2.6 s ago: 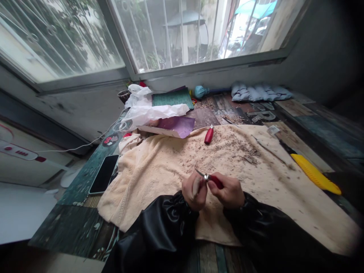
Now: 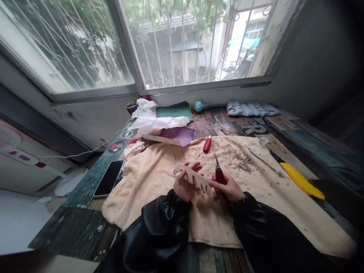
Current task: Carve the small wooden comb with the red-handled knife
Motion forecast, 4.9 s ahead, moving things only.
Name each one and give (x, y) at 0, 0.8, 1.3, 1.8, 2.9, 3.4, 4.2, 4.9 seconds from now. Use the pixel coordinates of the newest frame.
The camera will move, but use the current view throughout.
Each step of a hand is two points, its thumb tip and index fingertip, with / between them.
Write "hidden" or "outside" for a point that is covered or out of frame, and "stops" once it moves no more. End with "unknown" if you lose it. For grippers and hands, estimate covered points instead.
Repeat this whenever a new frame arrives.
small wooden comb: (193, 180) (196, 178) (197, 177) hidden (199, 174) stops
red-handled carving knife: (219, 173) (221, 166) (217, 179) (215, 179) (215, 181) stops
right hand: (209, 181)/(215, 181) (218, 169)/(217, 163) (215, 182)/(215, 180) (212, 182)/(217, 183) (211, 185)/(217, 184) (212, 186)/(218, 187) (211, 185)/(218, 187) (211, 185)/(215, 185)

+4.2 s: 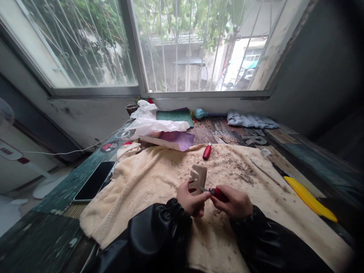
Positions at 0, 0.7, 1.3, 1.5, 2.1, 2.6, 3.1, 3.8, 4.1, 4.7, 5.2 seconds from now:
red-handled carving knife: (217, 193) (216, 193) (219, 190) (222, 186) (218, 191) (214, 194) (215, 193) (215, 193) (216, 193) (215, 193) (223, 185)
left hand: (213, 192)/(199, 188) (213, 190)/(199, 188) (211, 190)/(199, 189) (212, 193)/(200, 190) (205, 191)/(195, 175) (208, 195)/(195, 171) (208, 192)/(195, 170) (208, 193)/(196, 171) (208, 192)/(196, 170) (207, 191)/(194, 170) (207, 193)/(192, 169)
right hand: (211, 196)/(217, 198) (210, 196)/(215, 196) (213, 192)/(215, 193) (217, 188)/(218, 189) (213, 193)/(216, 193) (210, 197)/(217, 200) (210, 195)/(217, 198) (210, 196)/(219, 199) (210, 194)/(220, 199) (210, 194)/(220, 200) (217, 186)/(221, 193)

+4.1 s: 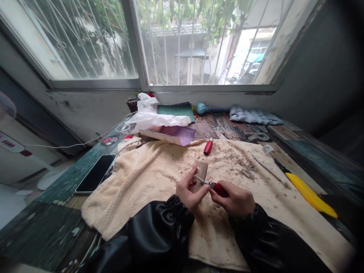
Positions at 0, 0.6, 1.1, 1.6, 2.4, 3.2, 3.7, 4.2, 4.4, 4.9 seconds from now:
small wooden comb: (200, 177) (200, 176) (197, 177) (206, 182) (208, 184) (207, 185) (205, 183) (186, 183) (187, 186) (187, 187)
red-handled carving knife: (216, 187) (216, 187) (223, 180) (225, 182) (223, 187) (235, 180) (242, 174) (216, 191) (214, 192) (210, 188)
left hand: (208, 186)/(197, 164) (208, 185)/(195, 164) (208, 187)/(193, 164) (210, 198)/(203, 167) (209, 199)/(206, 169) (213, 201)/(205, 172) (195, 180)/(207, 172) (182, 162)/(182, 154) (184, 165)/(188, 158) (188, 168)/(194, 159)
right hand: (210, 188)/(220, 193) (210, 188)/(220, 195) (218, 180)/(222, 187) (214, 184)/(212, 184) (215, 189)/(217, 193) (221, 180)/(219, 171) (224, 177)/(223, 175) (215, 197)/(214, 192) (214, 197)/(208, 191) (207, 193)/(210, 190)

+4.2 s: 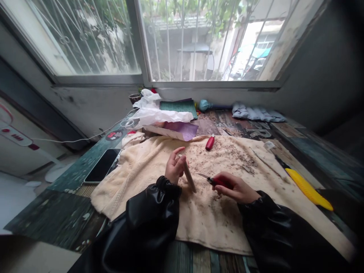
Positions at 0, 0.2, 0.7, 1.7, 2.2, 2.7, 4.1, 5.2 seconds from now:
small wooden comb: (188, 175) (189, 178) (189, 179) (189, 184) stops
red-handled carving knife: (216, 183) (215, 184) (211, 181) (209, 187) (208, 189) stops
left hand: (184, 155)/(185, 149) (186, 158)/(191, 152) (190, 161)/(196, 153) (196, 167)/(203, 166) (195, 168)/(203, 167) (195, 168)/(202, 167) (196, 169)/(203, 167) (197, 172)/(204, 170)
right hand: (216, 189)/(214, 184) (214, 188)/(209, 183) (208, 185)/(210, 183) (206, 188)/(214, 190) (204, 190)/(212, 191) (204, 188)/(212, 190) (201, 190)/(208, 189) (202, 191)/(209, 193)

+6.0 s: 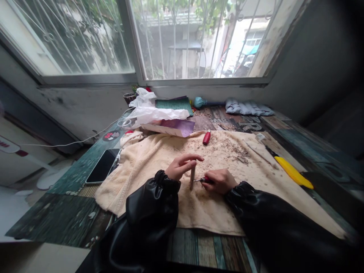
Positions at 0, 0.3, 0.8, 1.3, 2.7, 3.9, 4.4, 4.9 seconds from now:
small wooden comb: (192, 176) (193, 176) (193, 175) (193, 175) (203, 162) (208, 172) hidden hidden
red-handled carving knife: (206, 180) (203, 185) (206, 180) (207, 180) (234, 160) hidden (203, 181) (230, 143)
left hand: (196, 163)/(203, 162) (197, 163)/(203, 162) (196, 162)/(202, 161) (197, 163)/(203, 161) (195, 165)/(198, 159) (345, 246)/(354, 214) unknown
right hand: (204, 181)/(210, 183) (201, 186)/(207, 184) (203, 181)/(209, 183) (202, 183)/(208, 182) (233, 156)/(229, 154) unknown

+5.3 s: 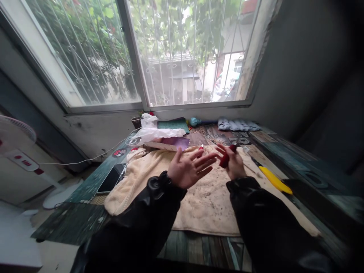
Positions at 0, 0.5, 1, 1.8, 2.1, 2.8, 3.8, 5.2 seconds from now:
red-handled carving knife: (227, 156) (221, 163) (223, 165) (218, 173) (209, 177) (208, 183) (207, 182) (205, 182)
left hand: (184, 148)/(208, 153) (194, 182)/(190, 174) (194, 183)/(192, 173) (198, 179)/(197, 176) (197, 180)/(197, 176) (198, 179)/(197, 177) (197, 177)/(197, 181) (196, 179)/(198, 189)
right hand: (226, 150)/(223, 150) (218, 158)/(218, 160) (218, 162)/(220, 163) (213, 175)/(213, 174) (208, 181)/(206, 177) (206, 186)/(206, 182) (207, 186)/(205, 179) (207, 187)/(203, 176)

